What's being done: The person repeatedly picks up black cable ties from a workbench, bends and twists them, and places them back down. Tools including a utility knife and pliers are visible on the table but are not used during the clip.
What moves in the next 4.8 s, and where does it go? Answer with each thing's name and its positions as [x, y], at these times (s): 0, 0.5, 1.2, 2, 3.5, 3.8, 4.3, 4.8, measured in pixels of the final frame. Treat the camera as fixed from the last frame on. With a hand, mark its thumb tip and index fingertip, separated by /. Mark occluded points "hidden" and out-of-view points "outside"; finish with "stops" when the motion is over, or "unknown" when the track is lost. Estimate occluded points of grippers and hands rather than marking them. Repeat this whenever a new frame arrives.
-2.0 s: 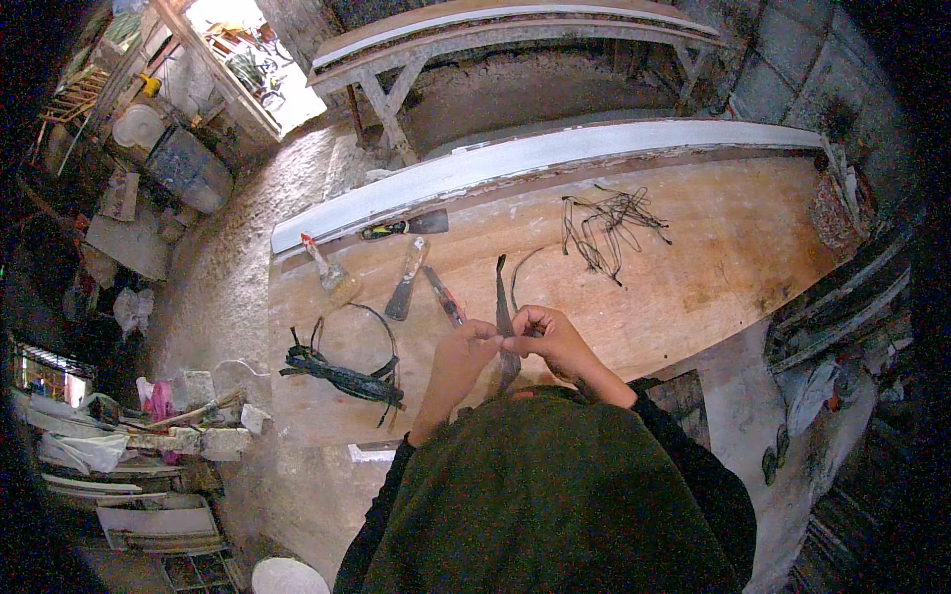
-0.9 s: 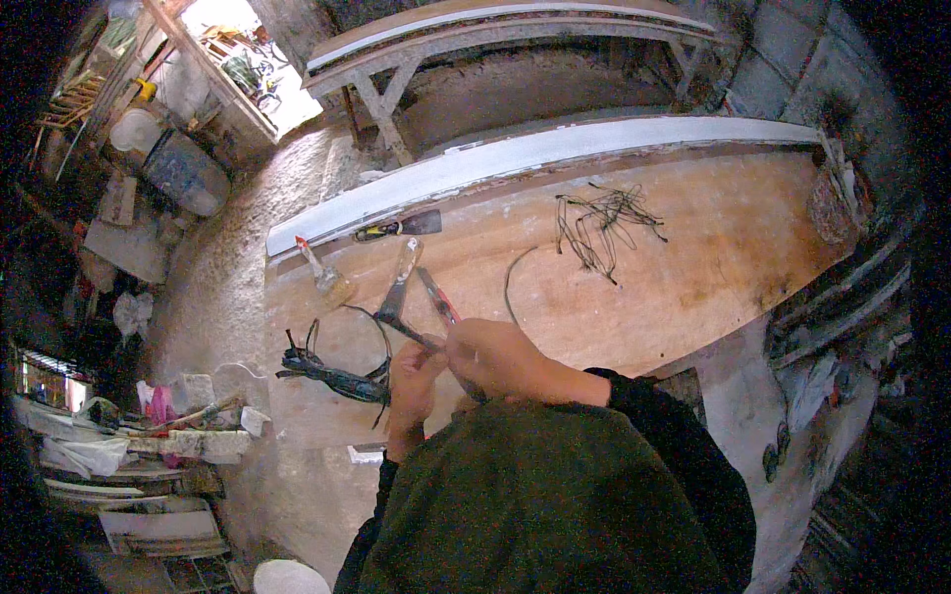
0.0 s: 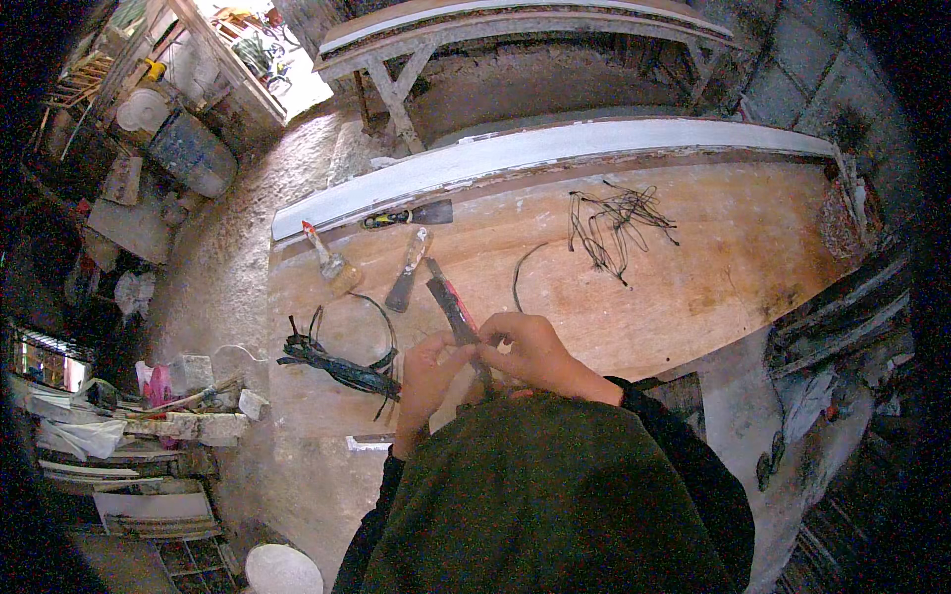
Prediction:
black plastic tie strip: [465, 336] [466, 335] [473, 355] [424, 333] [490, 325] [417, 352] [301, 416] [503, 368]
black plastic tie strip: hidden hidden [497, 325] [541, 312] [540, 303] stops
black plastic tie strip: hidden hidden hidden hidden hidden [502, 330] [556, 298] [543, 307]
left hand: [470, 350]/[469, 344] [470, 352]/[466, 347] [450, 356]/[460, 340] [424, 335]/[419, 325] [487, 341]/[488, 336] [401, 343]/[409, 332] [257, 391]/[257, 385] [491, 378]/[487, 370]
right hand: [482, 352]/[485, 343] [482, 356]/[488, 340] [509, 331]/[514, 321] [520, 287]/[518, 271] [494, 342]/[506, 330] [528, 316]/[538, 308] [556, 285]/[562, 276] [517, 367]/[509, 358]

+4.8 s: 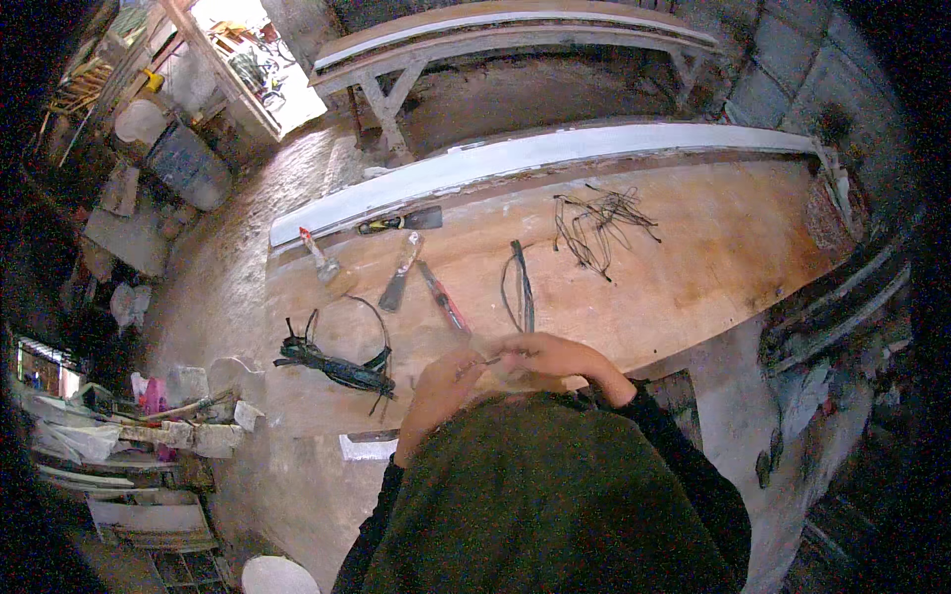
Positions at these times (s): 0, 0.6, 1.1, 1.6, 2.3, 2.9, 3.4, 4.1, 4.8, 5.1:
black plastic tie strip: [490, 359] [496, 378] [422, 451] [403, 473] [470, 545] [463, 551] [438, 536] [353, 468] [306, 439] [325, 423]
left hand: [480, 370]/[475, 363] [418, 402]/[427, 397] [366, 465]/[369, 460] [390, 498]/[396, 492] [473, 550]/[473, 538] [467, 561]/[467, 554] [440, 543]/[448, 539] [374, 482]/[380, 476] [322, 441]/[330, 439] [345, 424]/[356, 422]
right hand: [504, 356]/[496, 350] [590, 354]/[585, 375] [501, 467]/[490, 452] [406, 503]/[408, 498] [478, 538]/[477, 531] [474, 552]/[476, 548] [456, 545]/[456, 538] [375, 492]/[376, 482] [345, 468]/[329, 458] [357, 449]/[346, 443]

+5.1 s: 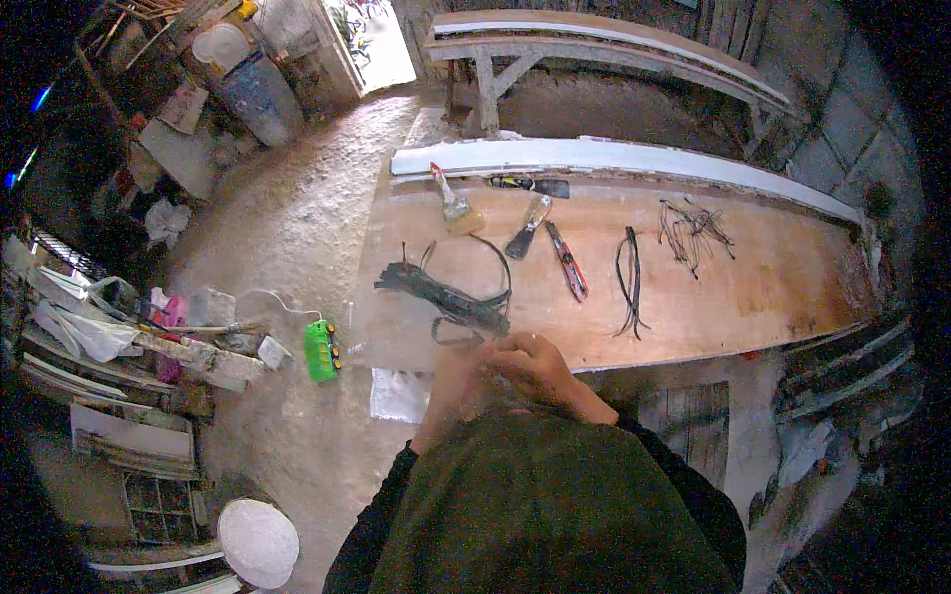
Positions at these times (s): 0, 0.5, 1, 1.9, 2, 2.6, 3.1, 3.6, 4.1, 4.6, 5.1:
black plastic tie strip: [464, 339] [545, 314] [584, 304] [580, 262] [581, 265] [605, 266] [617, 289] [627, 285] [627, 283] [620, 282] [605, 291]
left hand: [484, 343]/[490, 345] [549, 311]/[545, 312] [603, 310]/[598, 306] [582, 277]/[580, 279] [583, 281]/[580, 282] [598, 286]/[587, 269] [615, 297]/[624, 285] [622, 303]/[630, 281] [631, 315]/[627, 288] [617, 295]/[608, 276] [599, 292]/[585, 274]
right hand: [498, 368]/[493, 358] [562, 318]/[558, 314] [609, 315]/[603, 317] [594, 282]/[592, 278] [600, 282]/[600, 278] [610, 282]/[609, 279] [616, 283]/[610, 284] [624, 287]/[620, 284] [629, 283]/[626, 281] [624, 286]/[620, 281] [613, 288]/[610, 288]

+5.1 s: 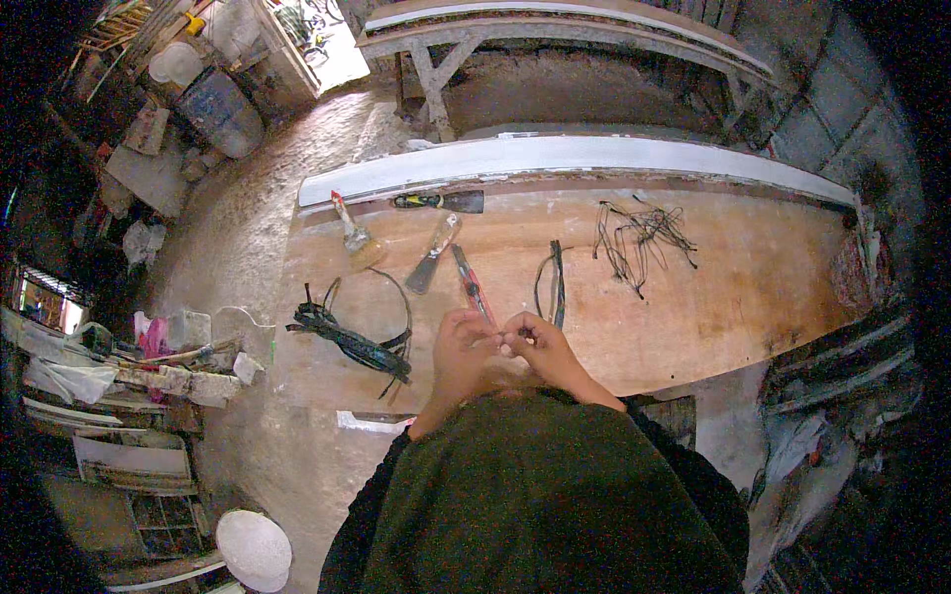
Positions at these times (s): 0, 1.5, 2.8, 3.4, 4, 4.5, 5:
black plastic tie strip: [501, 339] [470, 432] [563, 543] [547, 540] [509, 516] [458, 446] [370, 447]
left hand: [496, 339]/[478, 318] [464, 420]/[463, 417] [544, 565]/[547, 542] [537, 522]/[539, 518] [503, 504]/[505, 501] [437, 462]/[434, 459] [370, 415]/[370, 416]
right hand: [508, 337]/[506, 335] [466, 433]/[480, 429] [557, 552]/[564, 536] [570, 567]/[561, 555] [518, 531]/[518, 519] [484, 438]/[474, 430] [372, 480]/[371, 473]

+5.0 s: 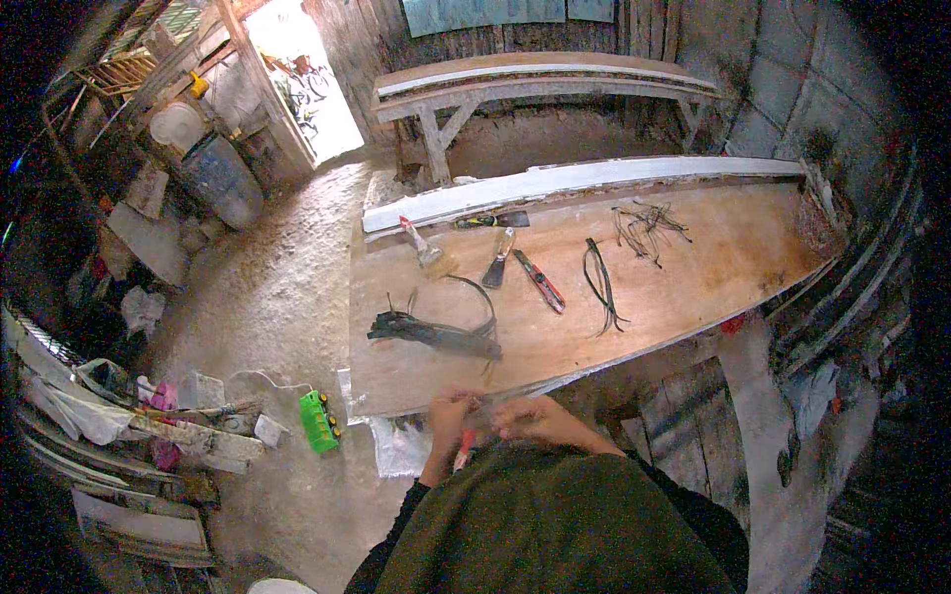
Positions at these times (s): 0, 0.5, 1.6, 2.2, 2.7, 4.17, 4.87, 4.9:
black plastic tie strip: [487, 414] [532, 377] [535, 364] [541, 360] [634, 307] [599, 300] [628, 292] [630, 291]
left hand: [476, 391]/[474, 395] [522, 414]/[520, 409] [525, 409]/[524, 406] [528, 348]/[523, 349] [633, 329]/[629, 329] [572, 291]/[564, 292] [625, 303]/[621, 308] [631, 307]/[626, 312]
right hand: [506, 434]/[501, 430] [533, 356]/[541, 352] [536, 348]/[541, 345] [561, 374]/[556, 366] [636, 284]/[640, 277] [618, 296]/[616, 296] [624, 276]/[628, 276] [626, 274]/[629, 273]

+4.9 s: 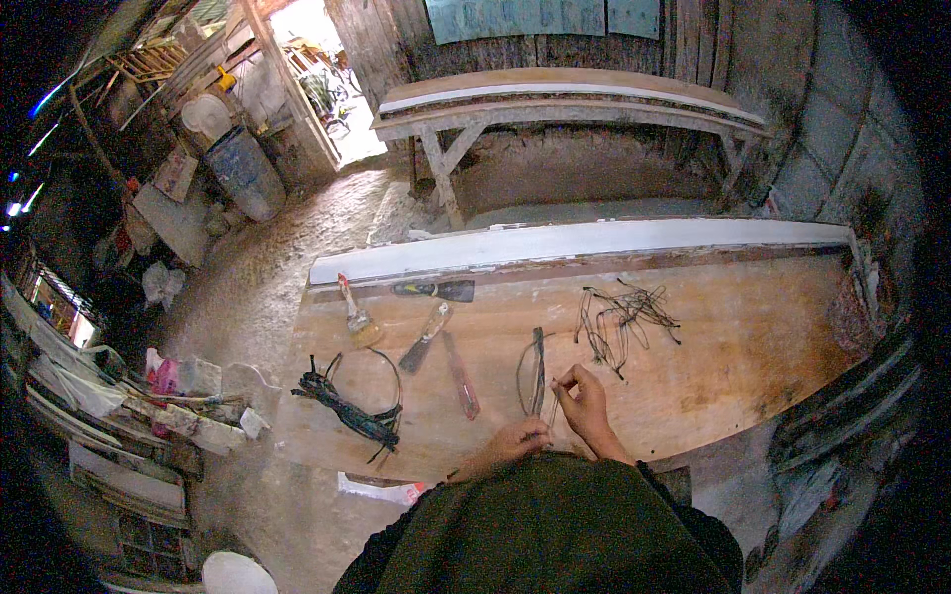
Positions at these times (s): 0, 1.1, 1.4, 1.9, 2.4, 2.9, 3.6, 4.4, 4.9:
black plastic tie strip: [553, 411] [512, 417] [547, 399] [519, 411] [510, 436] [563, 395] hidden hidden hidden
black plastic tie strip: [541, 377] [541, 377] [541, 377] [541, 377] [541, 377] [541, 377] [554, 368] [549, 390] [537, 312]
left hand: [543, 435]/[541, 435] [506, 397]/[501, 395] [538, 425]/[536, 422] [494, 403]/[492, 405] [471, 391]/[472, 389] [499, 405]/[499, 393] [517, 425]/[511, 422] [481, 409]/[479, 406] [514, 398]/[510, 395]
right hand: [557, 388]/[561, 388] [526, 436]/[526, 430] [547, 384]/[555, 383] [541, 397]/[546, 390] [513, 437]/[519, 433] [568, 391]/[568, 390] [540, 404]/[535, 393] [619, 368]/[616, 380] [566, 374]/[560, 373]

